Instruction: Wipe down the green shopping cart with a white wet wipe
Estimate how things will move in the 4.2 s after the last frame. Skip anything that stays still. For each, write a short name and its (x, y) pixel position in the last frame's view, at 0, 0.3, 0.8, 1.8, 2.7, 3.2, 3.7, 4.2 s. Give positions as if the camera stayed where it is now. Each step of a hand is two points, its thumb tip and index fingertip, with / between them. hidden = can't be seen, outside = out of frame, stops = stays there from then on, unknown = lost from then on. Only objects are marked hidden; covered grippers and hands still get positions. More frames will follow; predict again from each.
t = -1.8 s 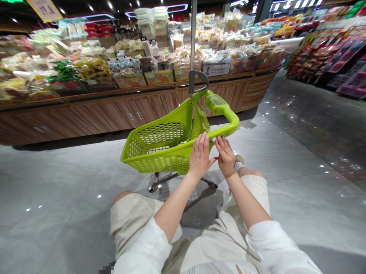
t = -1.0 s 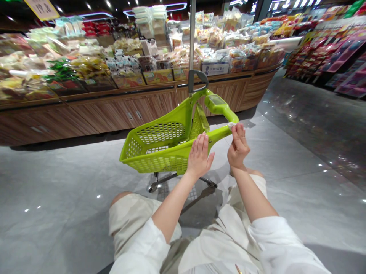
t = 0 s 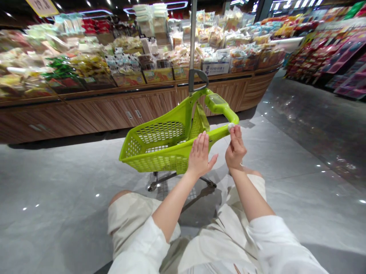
white wet wipe: (231, 127) (223, 136) (229, 134) (225, 134) (216, 139) (215, 141) (215, 141) (216, 144)
right hand: (234, 144)/(233, 129) (229, 148)/(226, 136) (233, 148)/(230, 135) (231, 148)/(227, 135) (223, 152)/(220, 141) (220, 154)/(218, 142) stops

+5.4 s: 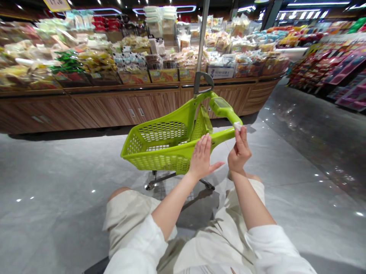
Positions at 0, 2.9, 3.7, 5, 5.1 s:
green shopping cart: (181, 141) (190, 131) (185, 133) stops
white wet wipe: (237, 126) (162, 140) (182, 143) (197, 177) (191, 175)
left hand: (226, 165)/(211, 137) (120, 99)/(121, 78) (174, 151)/(173, 146) (189, 179)/(185, 179) (186, 178)/(186, 178)
right hand: (236, 147)/(235, 133) (162, 147)/(161, 144) (182, 148)/(188, 134) (208, 179)/(212, 183) (208, 187)/(212, 191)

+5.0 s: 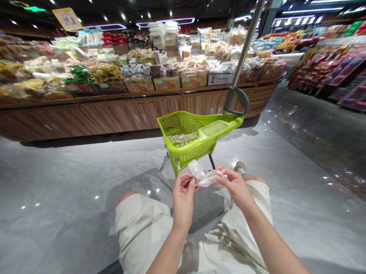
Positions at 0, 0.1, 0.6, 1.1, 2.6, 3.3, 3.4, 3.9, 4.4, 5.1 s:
green shopping cart: (196, 135) (196, 135) (196, 135) (196, 135) (196, 135) (190, 134) (190, 134) (186, 131) stops
white wet wipe: (204, 176) (198, 175) (205, 181) (209, 188) (216, 166) (200, 135) (201, 135) (184, 138) (178, 138) (195, 130)
left hand: (197, 178)/(193, 178) (194, 177)/(193, 178) (201, 183)/(196, 168) (203, 190)/(205, 190) (183, 173)/(183, 164) (181, 160)/(177, 141) (181, 160)/(177, 140) (179, 156)/(174, 138) (178, 157)/(172, 137) (182, 163)/(176, 141)
right hand: (214, 177)/(218, 182) (214, 184)/(218, 189) (211, 183)/(212, 175) (214, 188)/(210, 186) (214, 164)/(211, 163) (210, 151)/(195, 135) (209, 152)/(197, 134) (195, 154)/(184, 138) (191, 154)/(177, 139) (202, 148)/(191, 131)

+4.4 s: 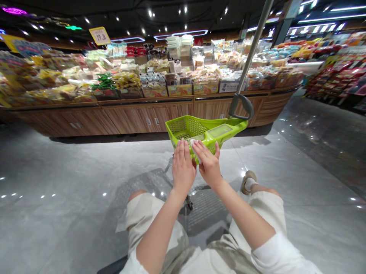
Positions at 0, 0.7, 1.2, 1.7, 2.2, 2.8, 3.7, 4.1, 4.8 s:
white wet wipe: (193, 142) (209, 136) (198, 143) (194, 146) (207, 138) (195, 144) (194, 145) (194, 146) (197, 143)
left hand: (191, 160)/(188, 140) (194, 166)/(191, 144) stops
right hand: (204, 158)/(193, 143) (215, 153)/(206, 136) (208, 157)/(199, 142) (207, 159)/(195, 147) (214, 154)/(205, 140) (208, 159)/(198, 144) (206, 159)/(196, 146) (205, 160)/(196, 148) (208, 157)/(199, 143)

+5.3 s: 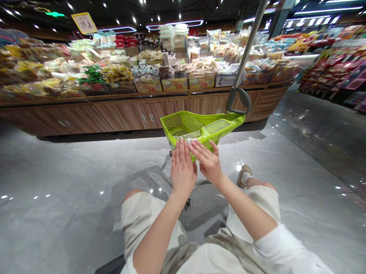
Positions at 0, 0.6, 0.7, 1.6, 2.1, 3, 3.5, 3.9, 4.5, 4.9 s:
white wet wipe: (190, 142) (201, 134) (190, 142) (190, 141) (195, 139) (190, 142) (194, 138) (211, 132) (208, 134) (201, 137)
right hand: (202, 156)/(190, 144) (208, 152)/(200, 136) (202, 156)/(192, 143) (199, 154)/(188, 142) (204, 154)/(197, 137) (200, 156)/(189, 143) (204, 157)/(195, 138) (219, 147)/(211, 130) (215, 150)/(207, 132) (210, 153)/(200, 136)

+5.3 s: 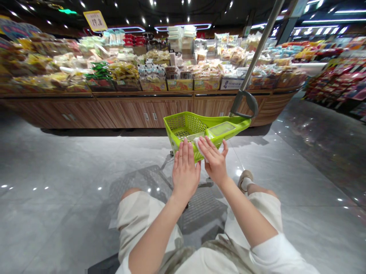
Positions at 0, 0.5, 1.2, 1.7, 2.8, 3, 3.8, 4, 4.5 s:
white wet wipe: (197, 142) (203, 138) (201, 139) (194, 143) (205, 137) (202, 138) (210, 135) (192, 144) (193, 143)
right hand: (207, 156)/(198, 140) (212, 155)/(202, 137) (209, 157)/(202, 139) (204, 159)/(195, 141) (212, 153)/(204, 136) (210, 156)/(202, 137) (216, 153)/(210, 133) (204, 161)/(193, 144) (204, 160)/(194, 144)

